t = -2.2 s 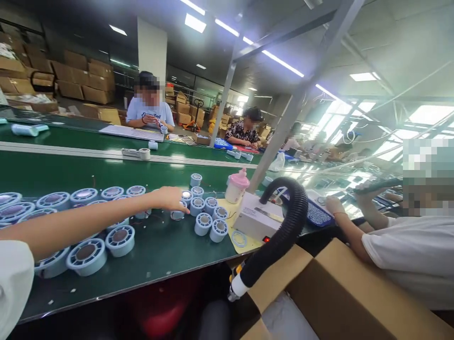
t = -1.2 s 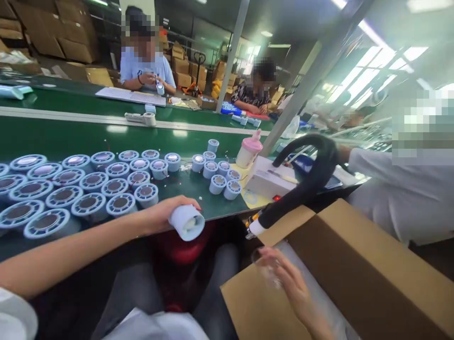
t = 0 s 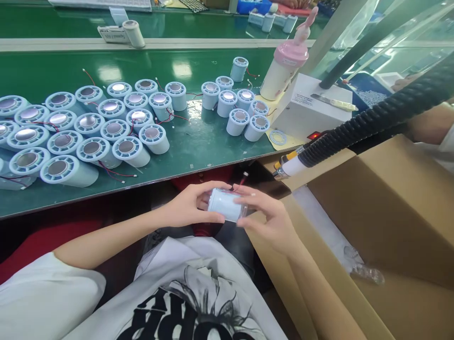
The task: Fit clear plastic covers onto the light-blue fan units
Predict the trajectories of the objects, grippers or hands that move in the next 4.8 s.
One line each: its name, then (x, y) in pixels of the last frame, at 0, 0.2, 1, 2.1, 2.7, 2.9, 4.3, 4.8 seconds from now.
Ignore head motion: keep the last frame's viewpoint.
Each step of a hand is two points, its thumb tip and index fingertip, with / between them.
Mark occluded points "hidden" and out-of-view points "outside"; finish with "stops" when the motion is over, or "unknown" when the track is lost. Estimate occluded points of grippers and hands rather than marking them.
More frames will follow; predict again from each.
light-blue fan unit: (225, 205) (225, 208) (226, 214) (226, 214) (228, 211) (228, 213) (225, 41) (225, 41)
light-blue fan unit: (210, 94) (210, 94) (210, 94) (210, 94) (210, 94) (210, 94) (203, 97) (194, 132)
clear plastic cover: (240, 208) (233, 211) (232, 215) (233, 216) (232, 211) (231, 213) (229, 53) (229, 53)
left hand: (223, 223)/(232, 189) (223, 221)/(232, 190) (214, 237)/(235, 194) (213, 234)/(234, 199) (214, 232)/(234, 188) (216, 229)/(234, 192) (203, 108)/(210, 90) (191, 141)/(208, 136)
right hand: (236, 217)/(234, 204) (233, 230)/(235, 203) (241, 221)/(239, 202) (243, 191)/(228, 230) (245, 223)/(237, 194) (233, 223)/(228, 199) unknown

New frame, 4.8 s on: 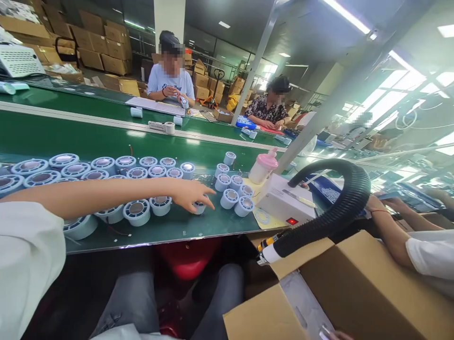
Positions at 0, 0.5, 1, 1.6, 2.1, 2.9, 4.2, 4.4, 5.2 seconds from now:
light-blue fan unit: (199, 204) (199, 245) (201, 297) (211, 293) (213, 292) (241, 273) outside outside outside
clear plastic cover: hidden hidden (226, 283) (219, 297) (220, 295) (245, 279) outside outside outside
left hand: (195, 212)/(209, 209) (209, 224)/(207, 238) (213, 293)/(214, 291) (204, 326)/(222, 277) (207, 309)/(221, 270) (235, 283)/(244, 253) outside outside outside

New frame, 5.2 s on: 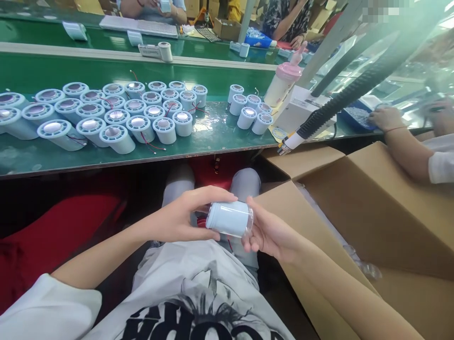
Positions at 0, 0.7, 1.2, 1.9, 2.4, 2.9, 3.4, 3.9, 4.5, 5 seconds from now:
light-blue fan unit: (228, 218) (240, 207) (236, 126) (233, 65) stops
light-blue fan unit: (236, 93) (236, 93) (236, 93) (231, 89) (232, 123) (233, 176) (245, 177) (246, 177) (246, 179) (247, 182)
clear plastic cover: (233, 219) (242, 209) (237, 128) (233, 67) stops
clear plastic cover: hidden hidden hidden hidden (297, 180) (253, 174) (253, 172) (253, 174) (253, 176) (253, 180)
left hand: (217, 240)/(237, 200) (226, 229)/(239, 186) unknown
right hand: (243, 197)/(221, 219) (245, 225)/(237, 198) (332, 164)/(315, 169) unknown

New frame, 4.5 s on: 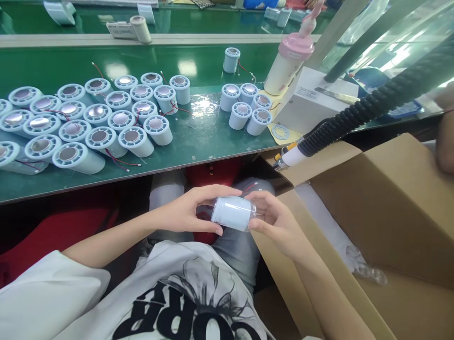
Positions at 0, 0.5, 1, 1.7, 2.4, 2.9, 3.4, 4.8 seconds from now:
light-blue fan unit: (232, 212) (233, 215) (234, 218) (234, 211) outside (257, 57) stops
light-blue fan unit: (230, 96) (230, 96) (230, 96) (230, 96) (230, 96) (230, 96) (205, 91) (231, 200)
clear plastic cover: (238, 213) (238, 217) (240, 219) (238, 212) (235, 3) (256, 60) stops
left hand: (221, 236)/(242, 193) (220, 238)/(242, 195) (221, 240)/(245, 201) (223, 228)/(242, 187) (234, 18)/(231, 7) (230, 72)/(226, 72) (217, 87)/(214, 91) (232, 212)/(239, 188)
right hand: (245, 221)/(246, 202) (250, 201)/(246, 209) (246, 192)/(235, 229) (247, 227)/(241, 196) (303, 190)/(300, 189) unknown

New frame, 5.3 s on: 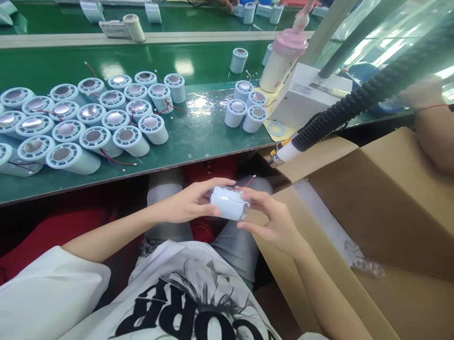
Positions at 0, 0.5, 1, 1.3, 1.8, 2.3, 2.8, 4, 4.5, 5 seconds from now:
light-blue fan unit: (228, 203) (254, 177) (258, 183) (254, 199) (249, 208) (247, 210) (245, 205) hidden (234, 43) (234, 43)
light-blue fan unit: (236, 112) (236, 112) (236, 112) (236, 112) (236, 112) (236, 112) (236, 112) (236, 112) (236, 112) (217, 144)
clear plastic cover: (235, 205) (266, 180) (274, 184) (268, 201) (260, 210) (257, 211) (254, 207) hidden (233, 47) (233, 47)
left hand: (225, 214)/(236, 185) (247, 189)/(257, 164) (244, 198)/(260, 170) (234, 220)/(256, 185) (226, 230)/(254, 192) (224, 233)/(253, 193) (231, 223)/(248, 189) unknown
right hand: (238, 223)/(240, 199) (254, 197)/(264, 180) (256, 203)/(265, 182) (257, 221)/(262, 194) (263, 215)/(257, 200) (266, 196)/(249, 213) (265, 212)/(246, 199) (315, 196)/(313, 198) unknown

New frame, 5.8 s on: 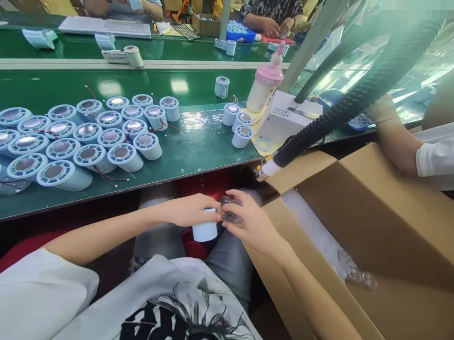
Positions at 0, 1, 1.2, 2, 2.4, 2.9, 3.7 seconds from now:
light-blue fan unit: (205, 226) (219, 219) (219, 222) (236, 198) (250, 185) (247, 186) (237, 214)
clear plastic cover: (231, 210) (230, 222) (225, 224) (241, 202) (254, 189) (250, 190) (245, 218)
left hand: (221, 216)/(218, 223) (215, 230)/(226, 201) (212, 245)/(229, 203) (235, 207)/(240, 183) (253, 188)/(255, 174) (256, 184)/(253, 176) (223, 235)/(240, 196)
right hand: (227, 223)/(219, 214) (229, 238)/(227, 216) (230, 242)/(231, 216) (248, 210)/(249, 199) (263, 195)/(259, 187) (261, 194)/(254, 188) (259, 222)/(250, 207)

